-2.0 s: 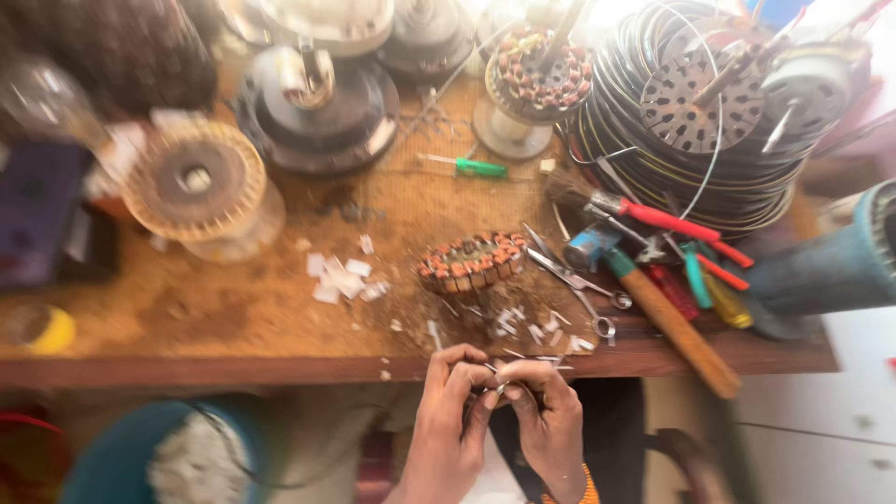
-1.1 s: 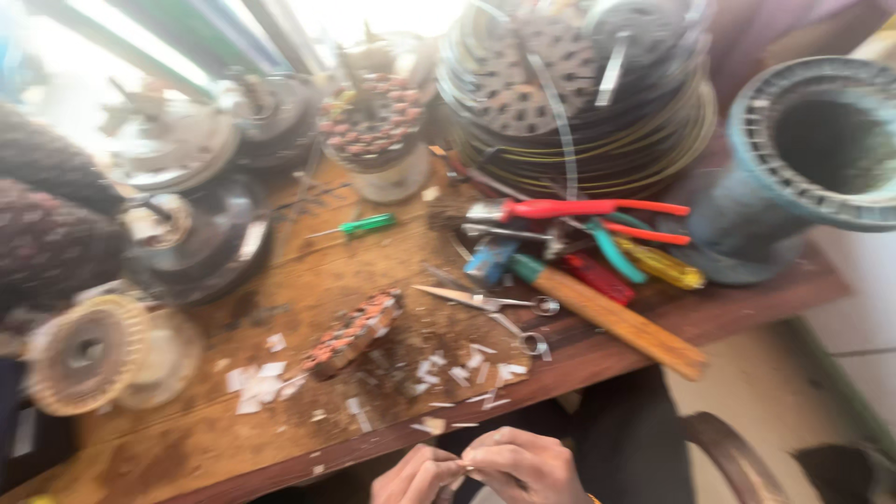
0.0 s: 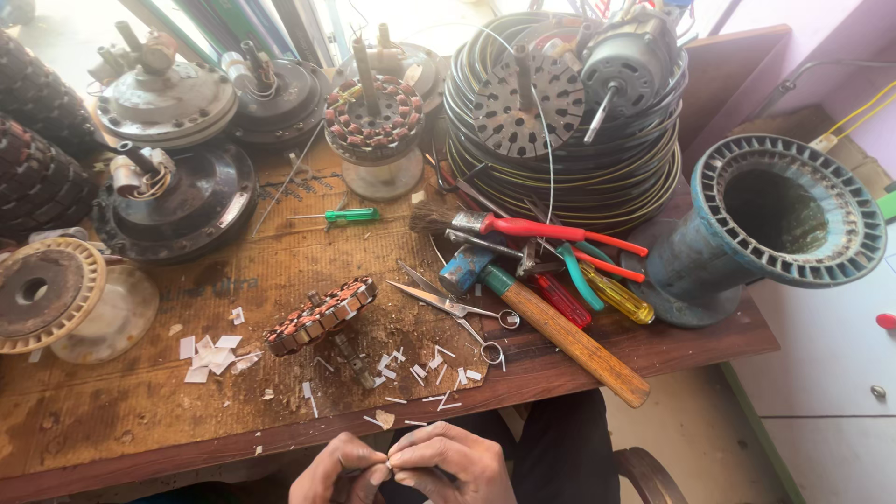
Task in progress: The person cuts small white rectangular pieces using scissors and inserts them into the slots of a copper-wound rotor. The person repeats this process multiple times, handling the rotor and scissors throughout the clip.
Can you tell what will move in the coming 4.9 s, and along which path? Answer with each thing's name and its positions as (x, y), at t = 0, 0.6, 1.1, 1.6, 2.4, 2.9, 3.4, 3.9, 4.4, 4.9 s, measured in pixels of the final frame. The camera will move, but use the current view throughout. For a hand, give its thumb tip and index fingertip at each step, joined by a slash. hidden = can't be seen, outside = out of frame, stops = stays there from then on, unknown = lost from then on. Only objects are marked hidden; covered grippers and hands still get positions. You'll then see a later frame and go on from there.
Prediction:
copper-wound rotor with shaft: (322, 316) (322, 316) (322, 316) (322, 316) (322, 316) (328, 316) (344, 339) (334, 337) (327, 342) (337, 343)
small white insulation piece: (389, 465) (385, 461) (382, 457) (389, 501) outside (468, 435) (414, 394) (359, 354) (358, 359) (368, 337)
left hand: (387, 465)/(379, 462) (373, 450)/(363, 448) (374, 458)/(368, 445) outside/(368, 490) outside (346, 339)/(321, 288) (355, 349)/(322, 269) (351, 346)/(314, 278) (338, 351)/(329, 306) (347, 355)/(338, 317)
right hand: (395, 475)/(402, 460) (385, 444)/(385, 443) (381, 460)/(392, 446) (406, 496)/(412, 483) (391, 499)/(393, 496) (475, 438)/(478, 434) (412, 361)/(418, 354) (364, 353)/(366, 347) (363, 358)/(370, 351) (374, 333)/(376, 328)

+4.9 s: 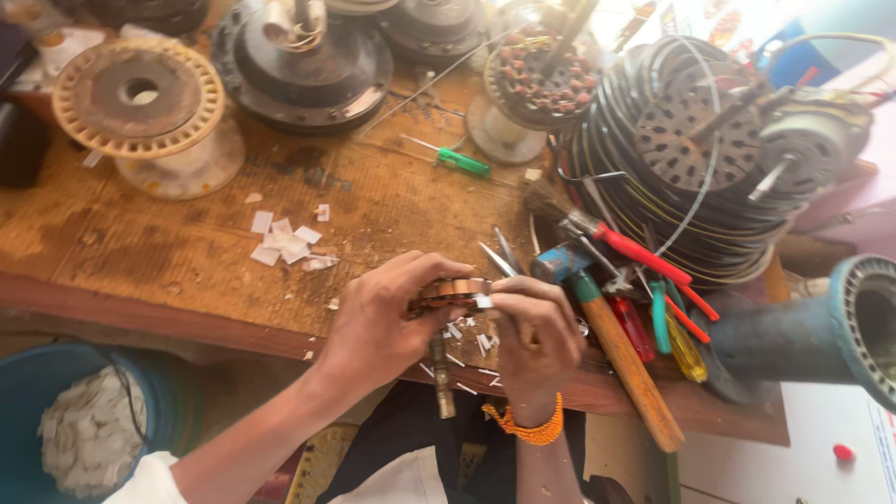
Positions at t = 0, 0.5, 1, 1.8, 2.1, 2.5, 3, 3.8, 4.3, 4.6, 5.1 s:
copper-wound rotor with shaft: (448, 294) (446, 295) (446, 293) (447, 304) (451, 303) (452, 300) (455, 314) (442, 340) (445, 340) (463, 337) (446, 237)
small white insulation piece: (483, 301) (473, 304) (472, 303) (465, 314) (465, 313) (464, 309) (462, 329) (456, 364) (461, 352) hidden hidden
left hand: (460, 312)/(469, 271) (461, 318)/(467, 277) (447, 321)/(465, 258) (460, 321)/(467, 288) (463, 321)/(460, 296) (462, 320)/(455, 297) (456, 344)/(444, 311) (454, 367)/(437, 330) (467, 378)/(447, 337) (452, 353)/(475, 323) (461, 251)/(471, 216)
right hand: (486, 298)/(500, 297) (481, 307)/(488, 299) (481, 311)/(484, 299) (482, 332)/(481, 311) (491, 337)/(476, 312) (493, 327)/(472, 306) (466, 331)/(491, 296) (454, 371)/(472, 328) (461, 370)/(479, 336) (498, 371)/(512, 335) (555, 350)/(558, 343)

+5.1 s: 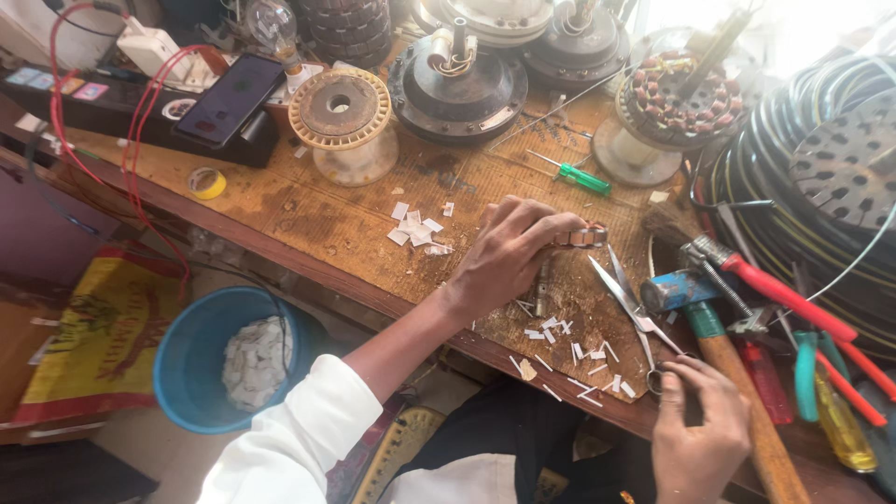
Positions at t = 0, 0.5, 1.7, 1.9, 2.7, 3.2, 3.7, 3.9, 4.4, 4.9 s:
steel scissors: (643, 322) (643, 322) (660, 327) (658, 326) (687, 405) (740, 448) (731, 442) (723, 452) (763, 502) (760, 493)
small white insulation piece: hidden hidden (403, 249) (433, 314) (618, 403) (633, 421) (629, 431) (618, 442) (646, 433) (643, 412)
left hand: (575, 246)/(589, 211) (393, 217)/(411, 205) (387, 241)/(395, 245) (420, 315)/(432, 296) (602, 399)/(622, 393) (626, 419)/(654, 375) (613, 417)/(665, 391) (596, 419)/(681, 390) (662, 446)/(653, 417) (653, 440)/(667, 435)
right hand: (668, 372)/(672, 366) (680, 376)/(682, 372) (691, 380)/(710, 363) (673, 380)/(705, 357) (691, 473)/(736, 434) (636, 440)/(649, 416) (634, 447)/(646, 438) (629, 452)/(638, 439) (651, 451)/(681, 451) (651, 440)/(687, 447)

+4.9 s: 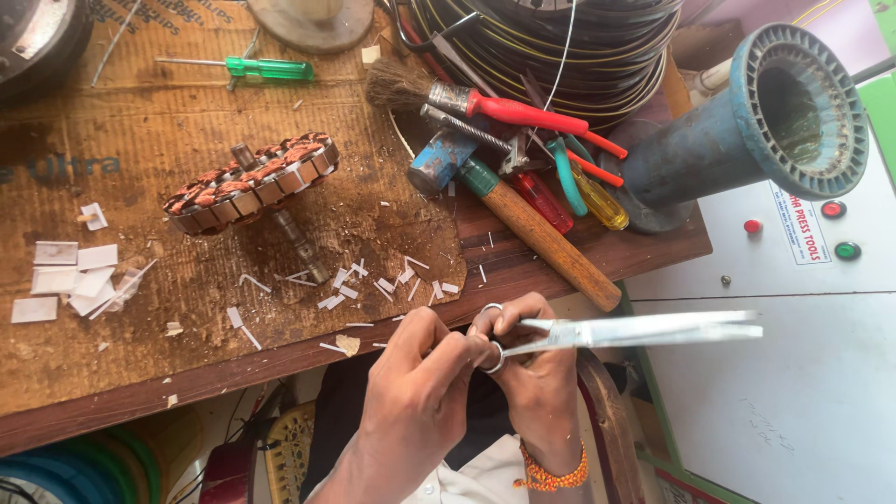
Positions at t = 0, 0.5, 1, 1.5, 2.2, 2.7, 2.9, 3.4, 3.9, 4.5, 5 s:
steel scissors: (567, 333) (509, 300) (446, 369) (438, 372) (566, 323) (562, 322) (566, 342) (518, 301) (409, 385) (402, 381) (403, 388)
small white insulation piece: (452, 331) (438, 315) (414, 320) (401, 313) (439, 349) (460, 352) (449, 351) (420, 351) (369, 334) (359, 331) (360, 339)
left hand: (473, 353)/(480, 346) (428, 313)/(428, 301) (404, 310)/(406, 304) (391, 304)/(397, 302) (428, 359)/(431, 309) (459, 373)/(455, 340) (458, 371)/(457, 351) (403, 351)/(404, 329) (358, 325)/(363, 318) (346, 319)/(349, 318) (349, 326)/(351, 326)
right hand: (472, 348)/(502, 329) (452, 379)/(440, 334) (466, 491)/(428, 427) (453, 471)/(438, 430) (466, 367)/(477, 317) (478, 363)/(495, 329) (468, 363)/(499, 336) (434, 364)/(439, 324) outside/(385, 444) outside/(392, 446) outside/(396, 445)

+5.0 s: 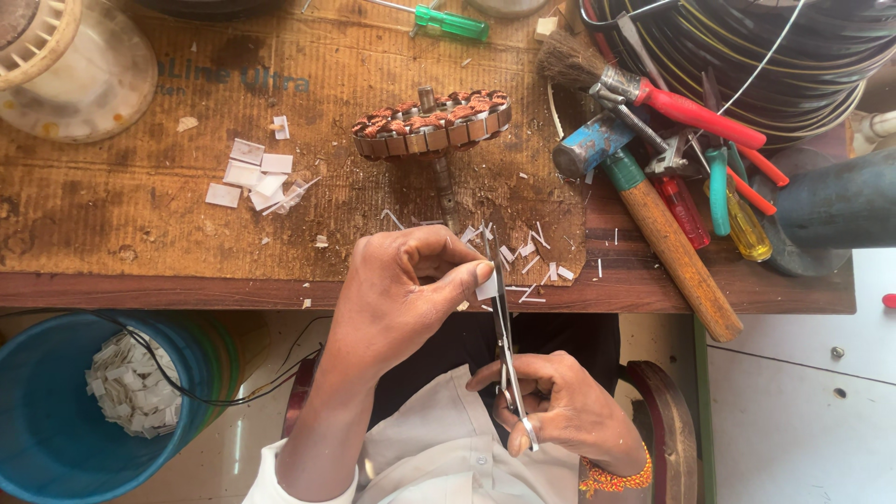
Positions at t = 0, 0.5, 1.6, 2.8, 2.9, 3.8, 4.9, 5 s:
steel scissors: (504, 344) (529, 335) (511, 341) (604, 241) (594, 239) (599, 232) stops
small white insulation piece: (487, 284) (479, 253) (499, 265) (503, 242) (511, 255) (555, 281) (539, 263) (548, 254)
left hand: (482, 269)/(480, 270) (473, 238)/(473, 239) (484, 263)/(488, 253) (495, 250)/(495, 219) (502, 255)/(503, 234) (547, 284)/(550, 271) (530, 281)/(535, 270) (528, 279)/(530, 267)
right hand: (506, 455)/(478, 395) (506, 428)/(506, 396) (504, 425)/(497, 404) (619, 293)/(636, 266) (617, 272)/(628, 242) (554, 279)/(576, 276) (544, 275)/(548, 258) (546, 275)/(546, 263)

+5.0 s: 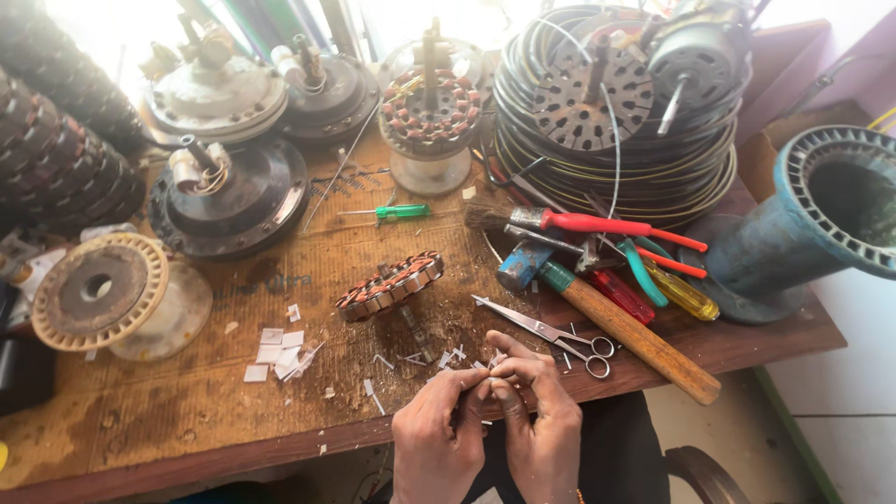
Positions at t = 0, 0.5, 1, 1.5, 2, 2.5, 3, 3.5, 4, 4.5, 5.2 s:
copper-wound rotor with shaft: (389, 287) (389, 287) (389, 287) (389, 287) (389, 287) (389, 287) (389, 287) (389, 287) (389, 287) (376, 294) (406, 351)
small white insulation piece: (494, 363) (500, 391) (508, 383) (504, 398) (501, 411) (487, 403) (489, 401) (527, 457) (549, 434) (598, 421) (437, 347)
left hand: (483, 386)/(481, 376) (501, 399)/(499, 385) (496, 383)/(496, 372) (498, 411)/(498, 407) (493, 425)/(492, 413) (487, 415)/(478, 406) (486, 407)/(479, 389) (524, 472)/(520, 438) (510, 474)/(490, 397) (391, 309)/(368, 255) (429, 361)/(417, 314)
right hand: (497, 379)/(498, 370) (519, 391)/(515, 387) (512, 387)/(512, 370) (499, 420)/(512, 407) (506, 433)/(511, 411) (488, 415)/(493, 406) (489, 409)/(496, 394) (544, 444)/(538, 433) (560, 436)/(551, 425) (613, 427)/(609, 411) (443, 347)/(451, 339)

